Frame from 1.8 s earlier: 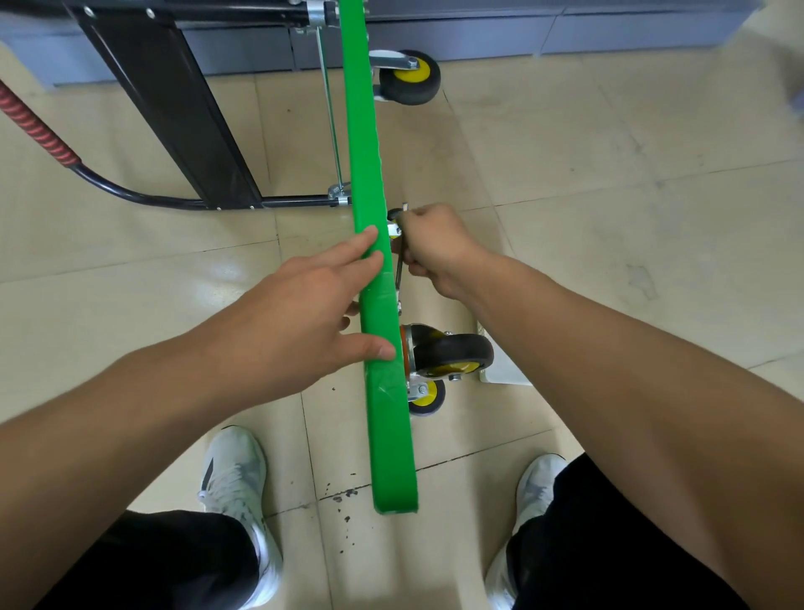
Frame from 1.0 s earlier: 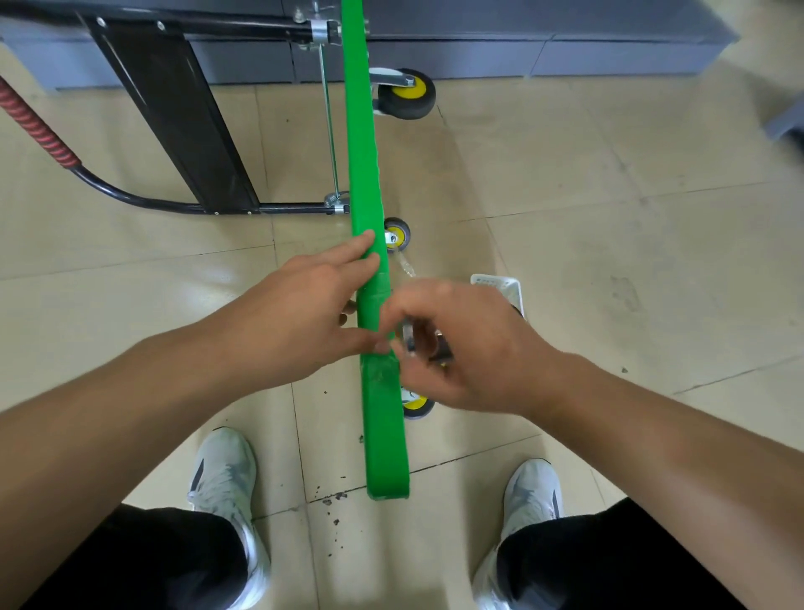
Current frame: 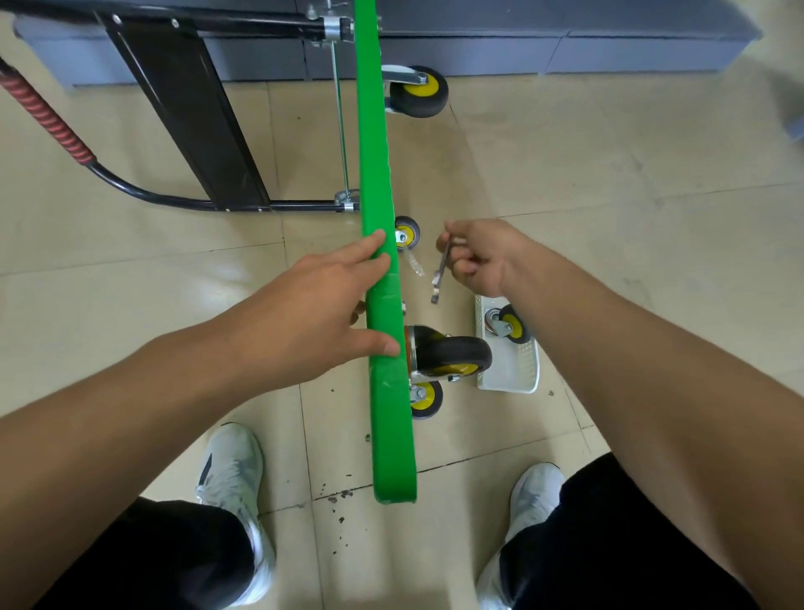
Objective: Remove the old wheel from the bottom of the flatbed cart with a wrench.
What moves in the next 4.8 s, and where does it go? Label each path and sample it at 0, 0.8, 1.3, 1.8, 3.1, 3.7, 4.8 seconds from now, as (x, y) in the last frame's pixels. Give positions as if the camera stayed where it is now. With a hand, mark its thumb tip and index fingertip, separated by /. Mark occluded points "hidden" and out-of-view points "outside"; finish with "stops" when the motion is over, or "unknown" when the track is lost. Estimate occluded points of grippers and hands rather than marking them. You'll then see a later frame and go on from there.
silver metal wrench: (443, 264) (406, 278) (412, 248) (412, 251) (434, 248) (412, 271) (404, 290)
left hand: (401, 348)/(396, 259) (401, 349)/(394, 259) (400, 349)/(394, 263) (401, 348)/(418, 282) (400, 349)/(397, 252) stops
right hand: (447, 231)/(451, 236) (394, 270)/(387, 272) (421, 199)/(408, 220) (405, 253)/(399, 231) (447, 194)/(444, 198) (413, 238)/(410, 247) (405, 277)/(394, 290)

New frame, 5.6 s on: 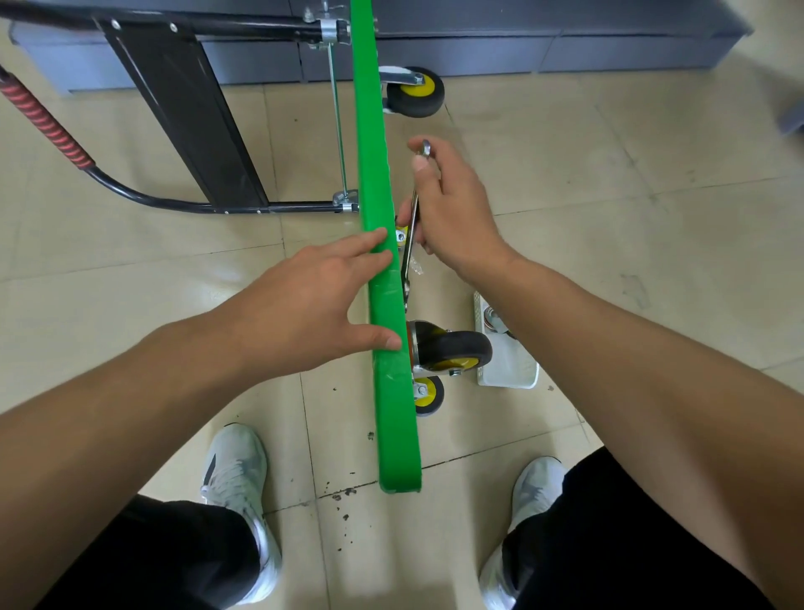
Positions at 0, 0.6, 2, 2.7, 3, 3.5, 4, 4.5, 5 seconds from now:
silver metal wrench: (413, 223) (429, 344) (406, 266) (409, 223) (405, 235) (452, 236) (482, 303) (481, 352) (457, 303)
left hand: (406, 342)/(396, 243) (403, 341)/(398, 249) (407, 341)/(397, 244) (407, 342)/(397, 245) (409, 340)/(399, 248) (404, 343)/(395, 246) (405, 343)/(396, 252) (407, 403)/(400, 287) (401, 411)/(396, 294)
right hand: (424, 158)/(408, 147) (431, 322)/(406, 303) (399, 251)/(384, 251) (416, 166)/(397, 177) (407, 192)/(393, 154) (477, 194)/(472, 153) (503, 261)/(494, 226) (504, 301)/(495, 277) (486, 250)/(470, 247)

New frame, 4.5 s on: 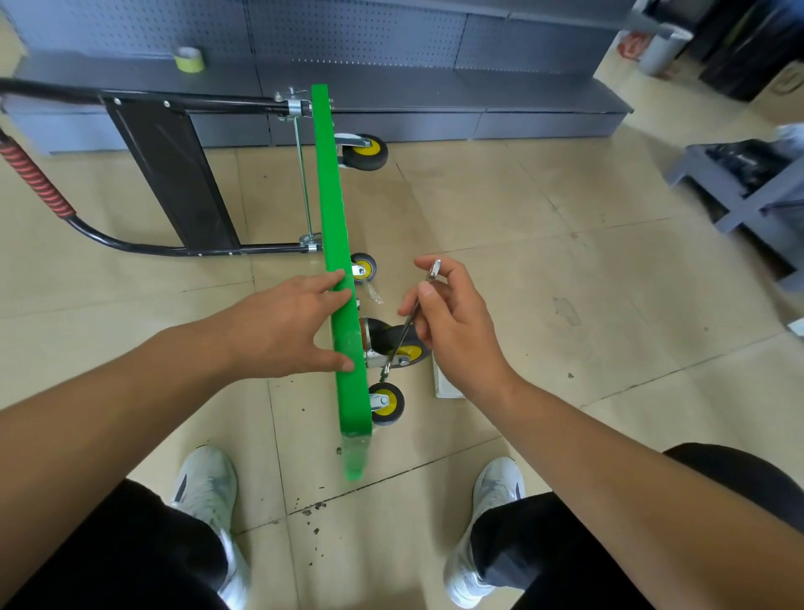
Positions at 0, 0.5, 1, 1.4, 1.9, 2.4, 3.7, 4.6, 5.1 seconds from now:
silver metal wrench: (410, 321) (398, 299) (386, 291) (433, 352) (407, 404) (396, 420) (378, 302) (366, 296) (382, 323)
right hand: (423, 284)/(414, 266) (416, 258)/(404, 256) (392, 245)/(388, 244) (449, 322)/(455, 318) (428, 429)/(427, 429) (406, 453)/(399, 449) (366, 231)/(387, 270) (340, 238)/(360, 268) (356, 333)/(370, 326)

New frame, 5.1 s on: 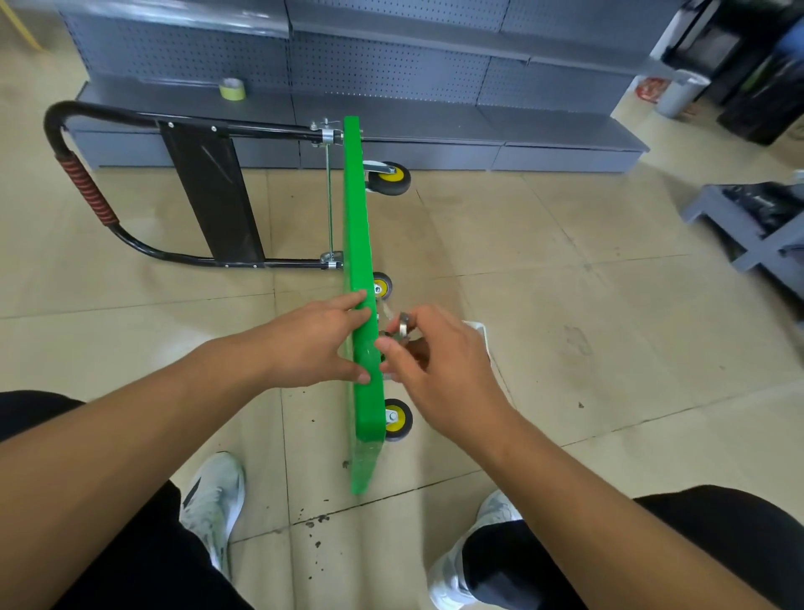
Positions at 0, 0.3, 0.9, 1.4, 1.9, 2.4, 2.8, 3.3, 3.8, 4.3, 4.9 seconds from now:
silver metal wrench: (401, 333) (404, 397) (393, 446) (392, 452) (419, 399) (417, 439) (421, 341) (395, 322) (390, 300) (407, 385) (389, 443)
right hand: (377, 341)/(390, 335) (381, 411)/(392, 385) (374, 478)/(383, 446) (382, 485)/(384, 458) (427, 408)/(425, 399) (415, 451)/(418, 439) (435, 311)/(429, 323) (394, 268)/(405, 302) (376, 281)/(394, 310) (393, 375)/(392, 378) (374, 478)/(378, 467)

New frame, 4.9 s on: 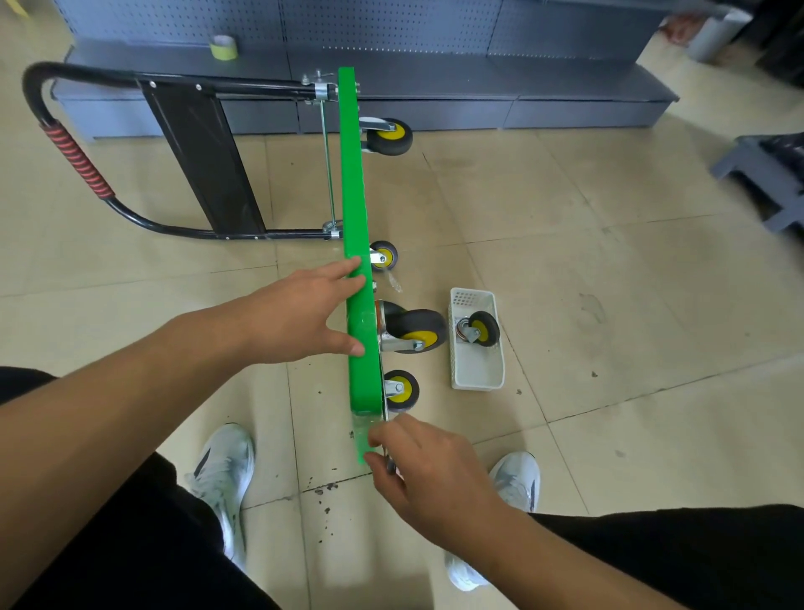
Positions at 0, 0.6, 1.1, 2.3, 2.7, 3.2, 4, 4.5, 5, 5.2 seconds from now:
silver metal wrench: (386, 418) (391, 421) (427, 318) (388, 276) (384, 279) (400, 379) (415, 375) (403, 285) (384, 269) (383, 269)
right hand: (370, 453)/(374, 442) (381, 460)/(381, 458) (444, 304)/(435, 306) (382, 224)/(390, 260) (372, 247)/(383, 264) (377, 381)/(384, 368) (411, 364)/(415, 367) (394, 245)/(406, 268) (365, 222)/(385, 249) (361, 220)/(380, 250)

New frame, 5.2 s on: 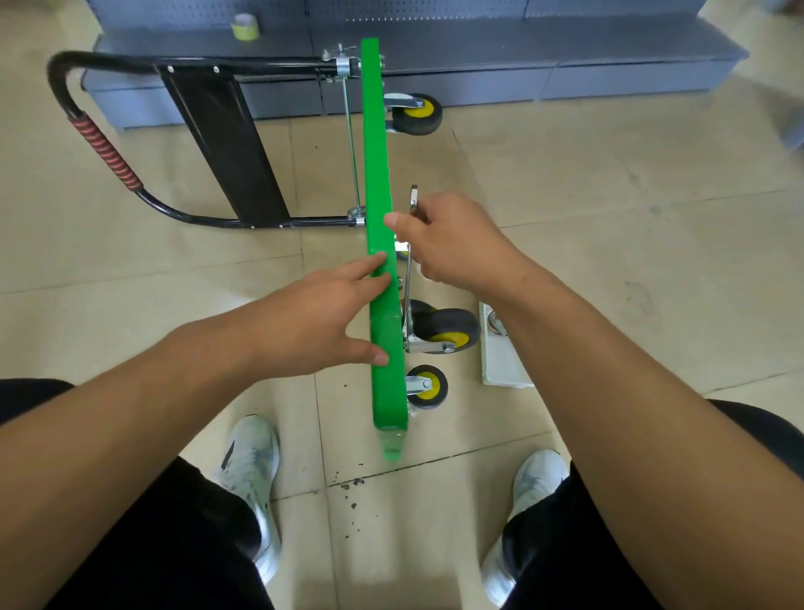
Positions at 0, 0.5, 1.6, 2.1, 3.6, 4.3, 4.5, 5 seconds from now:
silver metal wrench: (410, 267) (405, 274) (414, 394) (411, 432) (421, 278) (418, 336) (412, 406) (413, 425)
right hand: (385, 212)/(406, 244) (386, 220)/(395, 255) (401, 403)/(402, 386) (407, 486)/(408, 465) (411, 222)/(422, 260) (394, 343)/(403, 343) (392, 437)/(404, 428) (412, 483)/(409, 458)

